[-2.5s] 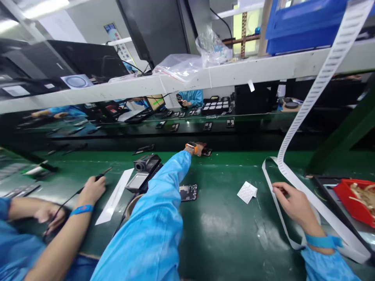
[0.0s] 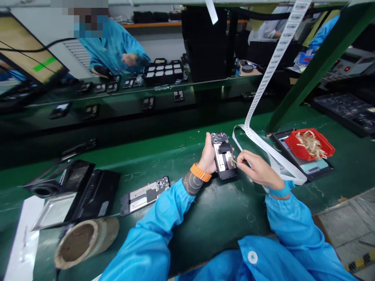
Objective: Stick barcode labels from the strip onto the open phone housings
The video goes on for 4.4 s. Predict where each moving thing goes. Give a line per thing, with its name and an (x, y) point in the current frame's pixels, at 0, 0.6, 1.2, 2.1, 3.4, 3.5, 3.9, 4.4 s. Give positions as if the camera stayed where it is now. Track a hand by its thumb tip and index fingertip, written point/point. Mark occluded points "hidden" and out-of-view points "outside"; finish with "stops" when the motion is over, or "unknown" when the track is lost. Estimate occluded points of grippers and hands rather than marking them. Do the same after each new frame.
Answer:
open black phone housing: (223, 156) (231, 165) (233, 169) (230, 165) (228, 161) (228, 161) (230, 156) hidden
long white barcode label strip: (272, 69) (272, 69) (272, 69) (272, 69) (276, 39) (278, 39) (272, 47) (285, 65)
empty white backing paper ribbon: (284, 168) (284, 168) (284, 168) (284, 168) (269, 190) (270, 191) (252, 200) (252, 200)
small white barcode label: hidden hidden hidden hidden (248, 145) (249, 145) (265, 141) (235, 161)
left hand: (207, 131)/(229, 143) (222, 140)/(242, 148) unknown
right hand: (238, 163)/(241, 169) (232, 158)/(229, 161) (231, 161)/(230, 164) (229, 163)/(227, 169) (254, 145)/(249, 140) (254, 145)/(249, 142) (265, 143)/(263, 143) (236, 158)/(238, 160)

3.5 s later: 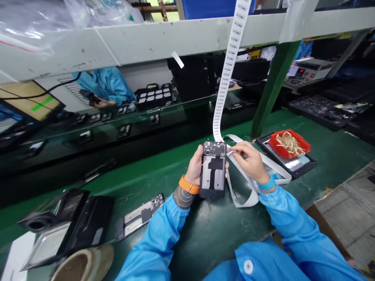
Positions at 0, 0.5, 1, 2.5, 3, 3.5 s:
open black phone housing: (213, 170) (216, 165) hidden (209, 154) (168, 117) hidden
long white barcode label strip: (226, 74) (224, 80) (234, 91) (234, 91) (234, 91) (243, 53)
empty white backing paper ribbon: (249, 191) (233, 202) (233, 202) (233, 202) (233, 202) (257, 167)
small white barcode label: (230, 153) (244, 147) (219, 169) hidden hidden hidden
left hand: (202, 142)/(229, 152) (197, 143)/(225, 145) unknown
right hand: (235, 152)/(230, 150) (244, 149)/(242, 149) (218, 166)/(223, 168) (217, 162)/(217, 162) (236, 152)/(234, 151) (247, 149)/(246, 149)

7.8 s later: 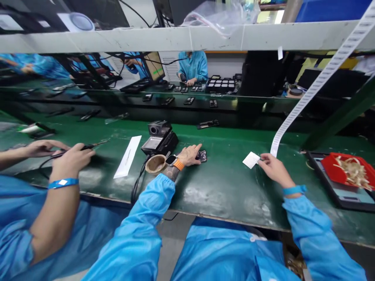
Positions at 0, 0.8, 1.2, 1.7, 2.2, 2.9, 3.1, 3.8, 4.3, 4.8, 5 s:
open black phone housing: (208, 124) (214, 123) (253, 144) (261, 155) (261, 159) (255, 155) (255, 158) (254, 155) (251, 150) (256, 153) (256, 154)
open black phone housing: (196, 157) (193, 151) (192, 147) stops
small white sticker sheet: (251, 160) (247, 160) (253, 168) stops
left hand: (200, 163)/(201, 145) (216, 128)/(215, 118) (257, 146)/(252, 133) (259, 157)/(260, 139) (260, 157)/(265, 146) (256, 152)/(265, 148) (260, 158)/(266, 153) (254, 134)/(267, 151) (244, 131)/(260, 144) (254, 135)/(264, 151) (258, 136)/(265, 152)
right hand: (258, 163)/(259, 159) (251, 157)/(250, 156) (257, 149)/(260, 142) (261, 150)/(266, 142) (266, 145)/(262, 147) (259, 152)/(260, 150) (265, 149)/(263, 155) (262, 154)/(261, 155) (264, 152)/(264, 155) (257, 150)/(253, 148) (257, 151)/(255, 152)

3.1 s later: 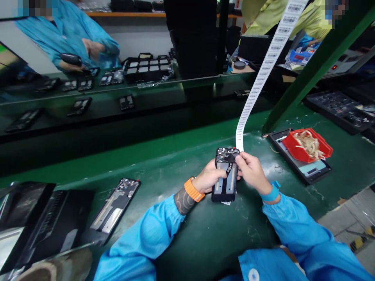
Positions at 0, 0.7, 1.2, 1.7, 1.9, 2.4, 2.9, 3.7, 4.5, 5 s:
open black phone housing: (226, 175) (223, 173) (216, 164) (224, 172) (226, 174) (225, 156) (232, 147) (242, 173) (236, 167) (200, 163)
long white barcode label strip: (264, 72) (264, 72) (264, 72) (264, 72) (264, 72) (264, 72) (264, 72) (279, 48) (271, 60) (255, 89)
small white barcode label: hidden hidden hidden hidden hidden hidden hidden (257, 151) (270, 146) (204, 193)
left hand: (232, 177)/(237, 162) (214, 145)/(236, 159) (199, 139)/(226, 151) (214, 144)/(234, 160) (221, 146)/(235, 161) (204, 133)/(227, 138) (228, 124)/(246, 139) (218, 137)/(259, 146) (215, 140)/(240, 146) (206, 141)/(211, 151)
right hand: (234, 157)/(234, 164) (232, 165)/(231, 167) (234, 170)/(237, 176) (225, 168)/(218, 167) (225, 168)/(223, 171) (263, 161)/(263, 168) (318, 135)/(315, 136) (261, 154)/(256, 153) (272, 147)/(272, 148) (198, 194)/(203, 193)

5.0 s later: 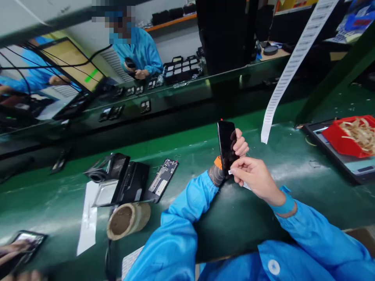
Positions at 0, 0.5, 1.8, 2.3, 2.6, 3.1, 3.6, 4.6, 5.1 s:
open black phone housing: (227, 147) (225, 146) (248, 157) (239, 157) (226, 168) (234, 175) (228, 173) (238, 175) (239, 183)
small white sticker sheet: (252, 180) (252, 180) (252, 180) (252, 180) (254, 173) (256, 166) (250, 169) hidden hidden
left hand: (232, 129)/(237, 138) (228, 130)/(232, 136) (240, 133)/(257, 133) (229, 129)/(246, 132) (224, 148)/(240, 154) (235, 155)/(249, 160) (236, 150)/(246, 158) (220, 138)/(250, 142) (248, 144)/(256, 149)
right hand: (226, 170)/(230, 172) (228, 169)/(233, 172) (252, 152)/(259, 148) (261, 148)/(263, 148) (255, 170)/(255, 168) (256, 157)/(256, 159) (258, 157)/(257, 161) (259, 152)/(263, 161) (241, 172)/(249, 180)

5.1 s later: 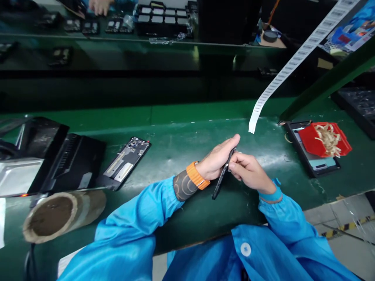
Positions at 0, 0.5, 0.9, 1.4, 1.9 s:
left hand: (240, 134)/(245, 140) (241, 135)/(244, 138) (243, 137)/(240, 136) (244, 138)/(239, 134) unknown

